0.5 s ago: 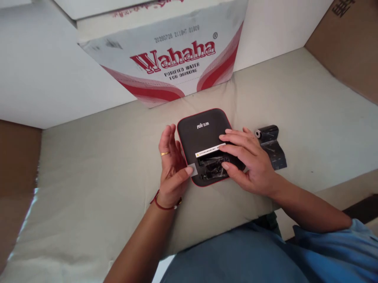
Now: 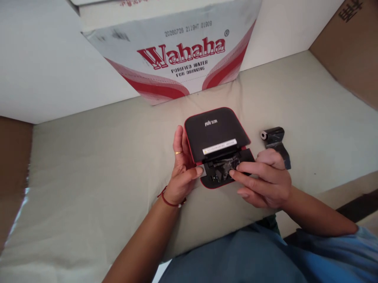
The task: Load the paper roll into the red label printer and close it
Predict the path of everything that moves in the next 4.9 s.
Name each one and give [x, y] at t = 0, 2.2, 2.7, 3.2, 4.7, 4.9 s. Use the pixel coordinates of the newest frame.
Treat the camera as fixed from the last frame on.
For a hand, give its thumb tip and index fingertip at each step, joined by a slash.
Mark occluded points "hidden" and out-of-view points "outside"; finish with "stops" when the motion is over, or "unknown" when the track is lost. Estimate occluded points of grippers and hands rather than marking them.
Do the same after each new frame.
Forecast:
black roll with white core: [222, 169] [259, 183] stops
black roll with white core: [272, 134] hidden [215, 140] [212, 142] [224, 166] [224, 166]
left hand: [205, 170]/[180, 126] [201, 170]/[190, 128] [201, 170]/[190, 127] [201, 170]/[189, 128] [222, 182]/[237, 179] [223, 180]/[238, 181]

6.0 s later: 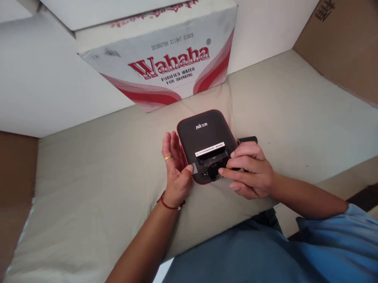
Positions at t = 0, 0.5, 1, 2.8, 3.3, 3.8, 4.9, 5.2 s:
black roll with white core: [247, 141] [247, 141] [247, 141] [264, 162] [206, 141] [202, 141] [216, 164] [216, 164]
black roll with white core: [215, 166] [206, 142] hidden [256, 132] stops
left hand: [194, 165]/[169, 134] [193, 166]/[175, 132] [192, 167]/[181, 133] [191, 166]/[182, 133] [191, 167]/[182, 133] [191, 167]/[176, 136] [222, 176]/[239, 172] [218, 174]/[231, 169]
right hand: [227, 189]/[216, 176] [217, 138]/[212, 142] unknown

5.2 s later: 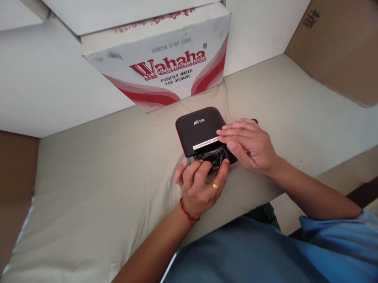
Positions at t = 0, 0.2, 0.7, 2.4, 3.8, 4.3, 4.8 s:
black roll with white core: [211, 157] [211, 157] [211, 157] [204, 145] [204, 135] [203, 136] [201, 133]
left hand: [215, 168]/[227, 162] [217, 169]/[227, 163] [191, 162]/[170, 137] unknown
right hand: [226, 143]/[216, 141] [225, 145]/[215, 142] [228, 161]/[217, 156] [197, 130]/[201, 136] [207, 131]/[208, 133] [212, 131]/[208, 133] [204, 132]/[200, 131]

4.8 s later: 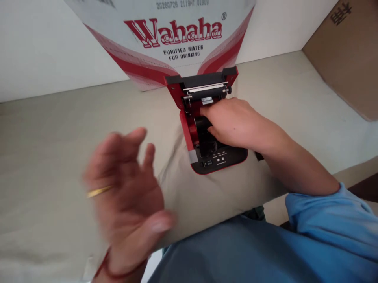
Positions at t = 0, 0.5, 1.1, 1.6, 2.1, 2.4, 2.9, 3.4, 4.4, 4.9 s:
black roll with white core: [204, 124] [271, 118] [254, 143] stops
black roll with white core: [262, 120] [262, 120] [256, 121] [235, 134] [208, 125] [213, 156] stops
left hand: [179, 226]/[126, 169] [211, 184]/[175, 125] [212, 180]/[182, 126] [212, 190]/[187, 149] [225, 168]/[235, 154] [219, 167]/[235, 157] [215, 166]/[233, 159] [214, 167]/[229, 159] [196, 155]/[182, 124] [193, 153]/[173, 110]
right hand: [208, 123]/[202, 122] [266, 126]/[256, 125] [260, 123]/[253, 117] [243, 142]/[227, 132] [215, 123]/[205, 117] [237, 90]/[224, 96] [238, 81]/[215, 90] [230, 143]/[222, 136] [235, 171]/[225, 165] [232, 171]/[225, 163]

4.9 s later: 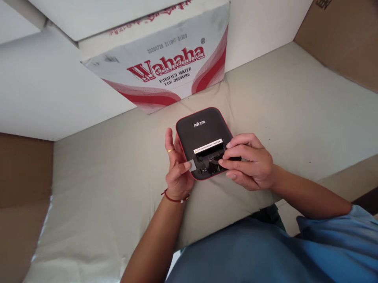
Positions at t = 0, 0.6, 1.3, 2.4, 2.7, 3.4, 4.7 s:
black roll with white core: [247, 146] [247, 146] [247, 146] [247, 146] [252, 147] [211, 147] [195, 139]
black roll with white core: [212, 164] [212, 164] hidden [243, 121] [249, 125] stops
left hand: [191, 163]/[172, 128] [191, 162]/[185, 134] stops
right hand: [225, 176]/[218, 169] [228, 160]/[220, 158] unknown

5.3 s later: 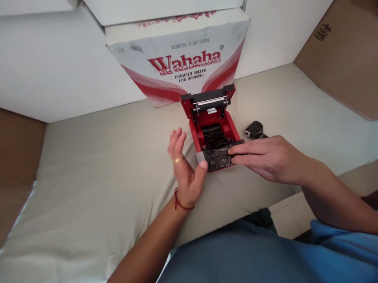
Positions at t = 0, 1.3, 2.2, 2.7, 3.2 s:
black roll with white core: [213, 133] [221, 155] [221, 155] [221, 155] [214, 135]
left hand: [206, 162]/[191, 137] [222, 168]/[236, 164] [202, 154]/[183, 121] [205, 154]/[185, 120] [203, 155]/[193, 122]
right hand: [245, 161]/[229, 164] [236, 143]/[226, 141] [240, 165]/[232, 160] [243, 161]/[231, 157] [220, 128]/[216, 133]

